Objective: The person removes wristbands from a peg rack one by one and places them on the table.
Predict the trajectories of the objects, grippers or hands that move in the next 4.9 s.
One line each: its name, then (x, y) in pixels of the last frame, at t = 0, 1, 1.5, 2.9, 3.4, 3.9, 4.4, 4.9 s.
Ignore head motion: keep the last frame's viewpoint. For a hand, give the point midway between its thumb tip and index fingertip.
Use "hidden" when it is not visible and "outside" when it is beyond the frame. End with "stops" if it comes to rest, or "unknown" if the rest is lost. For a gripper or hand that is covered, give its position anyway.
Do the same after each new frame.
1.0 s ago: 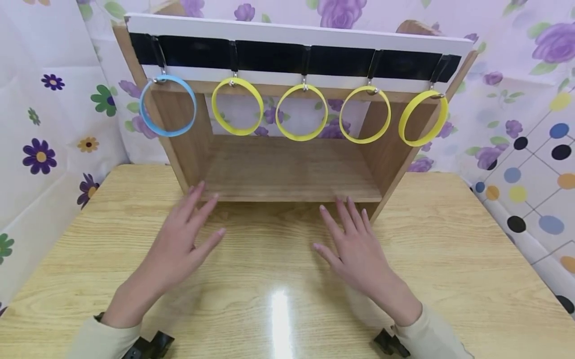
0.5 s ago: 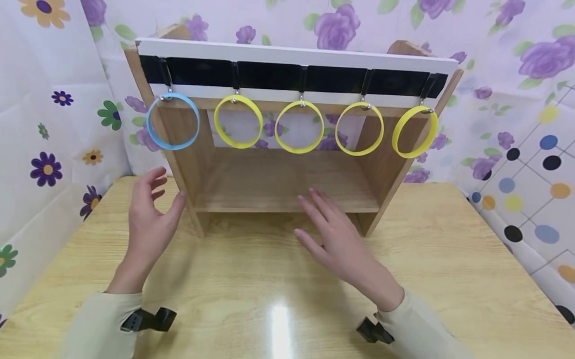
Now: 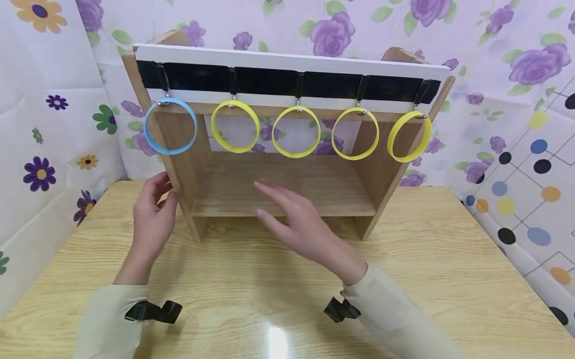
blue silicone wristband: (171, 127) (171, 127) (169, 125) (166, 134) (196, 171) (226, 194) (259, 213) (287, 231)
right hand: (255, 197) (200, 150) (185, 140) (188, 136) (214, 168) (241, 188) (271, 203) (296, 221)

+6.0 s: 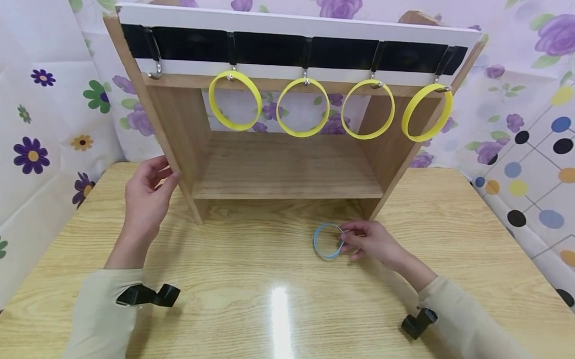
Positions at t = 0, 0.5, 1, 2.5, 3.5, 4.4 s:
yellow silicone wristband: (234, 101) (234, 101) (234, 101) (234, 101) (234, 101) (222, 97)
right hand: (337, 232) (335, 237) (338, 235) (274, 161) (244, 123) (238, 116)

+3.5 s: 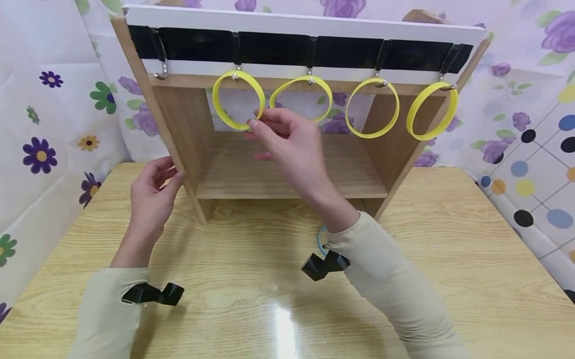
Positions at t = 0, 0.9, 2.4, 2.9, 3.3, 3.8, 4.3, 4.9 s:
yellow silicone wristband: (238, 101) (226, 97) (265, 157) (283, 180) (298, 190) (324, 204) (345, 216) (358, 230)
right hand: (248, 122) (242, 116) (280, 163) (298, 181) (311, 189) (334, 198) (352, 209) (367, 222)

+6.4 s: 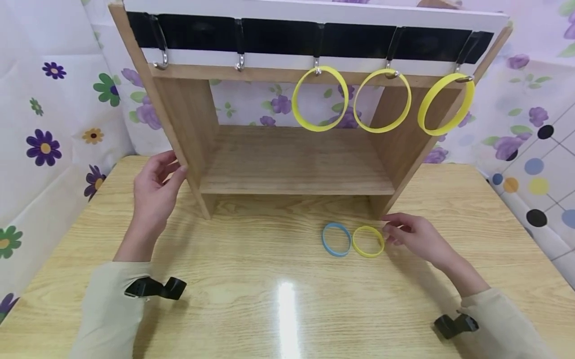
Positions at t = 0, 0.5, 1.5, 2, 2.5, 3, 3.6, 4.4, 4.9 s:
yellow silicone wristband: (320, 99) (320, 99) (320, 99) (316, 100) (310, 95) (309, 89) (318, 137) (345, 182) (358, 203)
right hand: (378, 224) (370, 214) (336, 162) (315, 131) (317, 116) (320, 111) (330, 143) (354, 174) (366, 194)

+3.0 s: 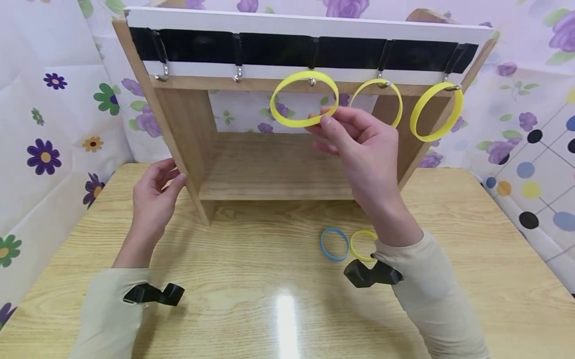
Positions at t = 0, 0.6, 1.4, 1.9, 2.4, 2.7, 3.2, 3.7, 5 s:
yellow silicone wristband: (305, 99) (314, 144) (342, 187) (355, 207) (372, 224) (382, 229) (392, 236) (399, 243) (396, 247)
right hand: (315, 119) (326, 149) (350, 180) (362, 198) (376, 212) (387, 218) (397, 226) (403, 232) (405, 234)

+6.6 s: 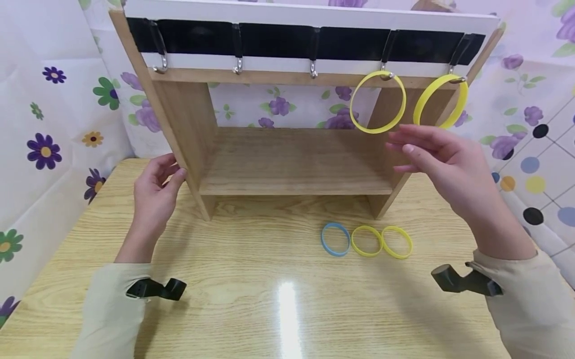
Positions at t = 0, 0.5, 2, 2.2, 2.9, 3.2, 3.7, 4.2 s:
thin yellow silicone wristband: (377, 102) (378, 102) (371, 115) (354, 146) (336, 209) (334, 225) (337, 260) (341, 272)
right hand: (391, 142) (378, 122) (382, 122) (368, 149) (349, 204) (346, 219) (348, 249) (349, 261)

